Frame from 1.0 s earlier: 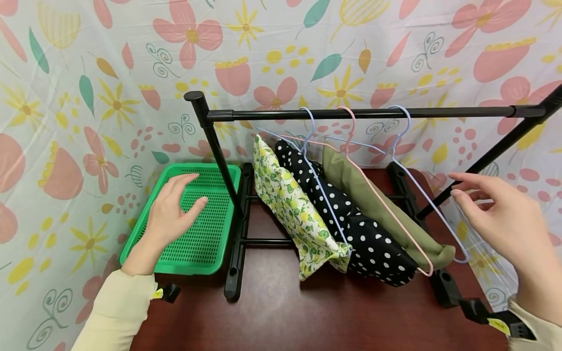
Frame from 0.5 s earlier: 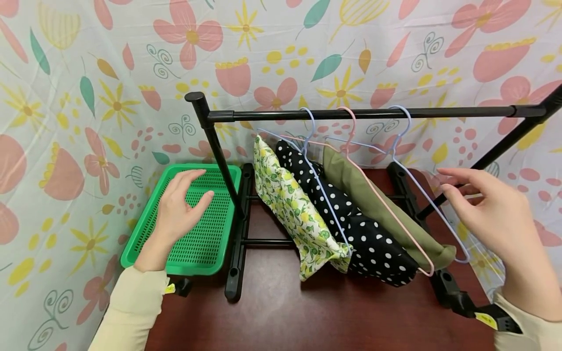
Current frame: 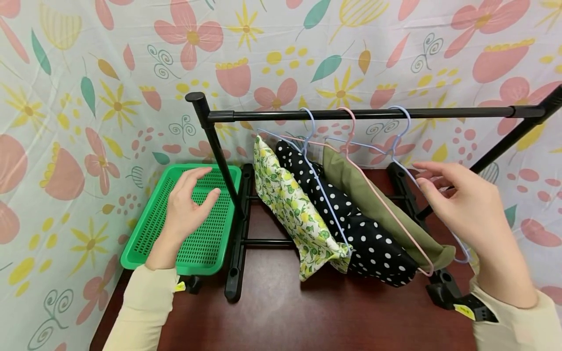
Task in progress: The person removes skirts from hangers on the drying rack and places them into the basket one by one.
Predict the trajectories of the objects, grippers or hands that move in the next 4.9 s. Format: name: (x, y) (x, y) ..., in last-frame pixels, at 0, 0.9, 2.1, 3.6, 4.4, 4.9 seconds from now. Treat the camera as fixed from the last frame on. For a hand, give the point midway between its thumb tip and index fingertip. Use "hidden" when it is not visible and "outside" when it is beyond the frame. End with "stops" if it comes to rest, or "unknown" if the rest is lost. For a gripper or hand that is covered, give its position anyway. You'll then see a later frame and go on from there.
left hand: (223, 180) (236, 187) (247, 199) (266, 212) (271, 216) (274, 217)
right hand: (426, 173) (375, 169) (332, 160) (311, 157) (305, 150) (306, 150)

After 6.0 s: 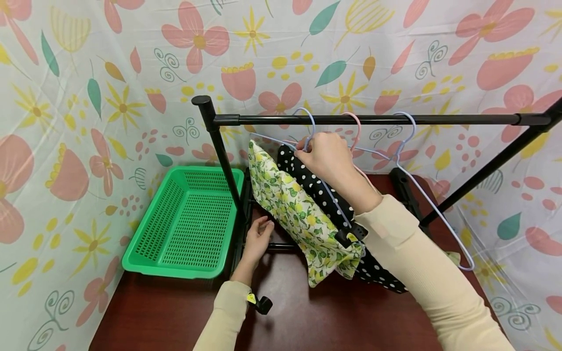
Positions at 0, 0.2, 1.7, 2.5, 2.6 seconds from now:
right hand: (308, 151) (308, 154) (314, 150) (318, 147) (319, 149)

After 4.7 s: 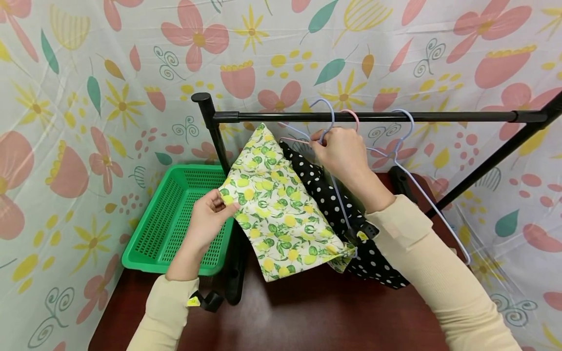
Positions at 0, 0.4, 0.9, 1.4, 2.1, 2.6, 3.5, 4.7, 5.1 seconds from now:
lemon-print skirt: (279, 208) (275, 206) (272, 206) (266, 203) (260, 204) (256, 202) (252, 199) (240, 186) (234, 193)
left hand: (243, 205) (236, 202) (232, 199) (224, 192) (212, 187) (199, 183) (189, 179) (171, 160) (169, 164)

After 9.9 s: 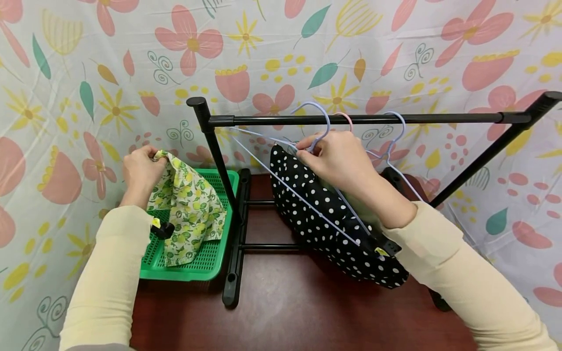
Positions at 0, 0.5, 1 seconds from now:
lemon-print skirt: (186, 209) (193, 215) (194, 220)
light blue wire hanger: (310, 151) (316, 147) (330, 140)
left hand: (171, 156) (179, 173) (180, 187)
right hand: (306, 150) (313, 146) (339, 150)

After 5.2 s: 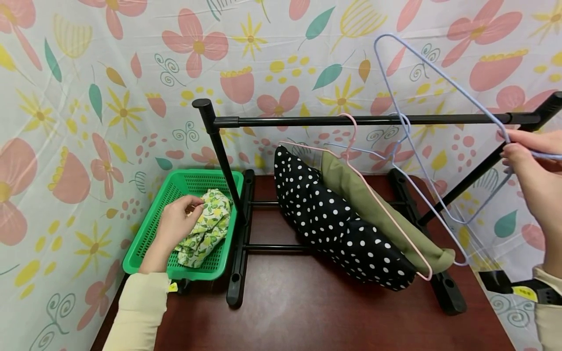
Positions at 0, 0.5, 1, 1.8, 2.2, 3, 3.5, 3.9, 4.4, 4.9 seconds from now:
light blue wire hanger: (507, 139) (522, 152) (523, 166) (515, 192) (515, 204) (511, 209) (508, 202) (499, 194) (486, 178) (470, 166)
left hand: (212, 205) (217, 207) (222, 213) (226, 217) (228, 219) (230, 222) (231, 223) (234, 225) (235, 227) (239, 227)
right hand: (517, 138) (532, 151) (530, 166) (526, 191) (528, 203) (522, 207) (518, 198) (509, 188) (494, 172) (480, 160)

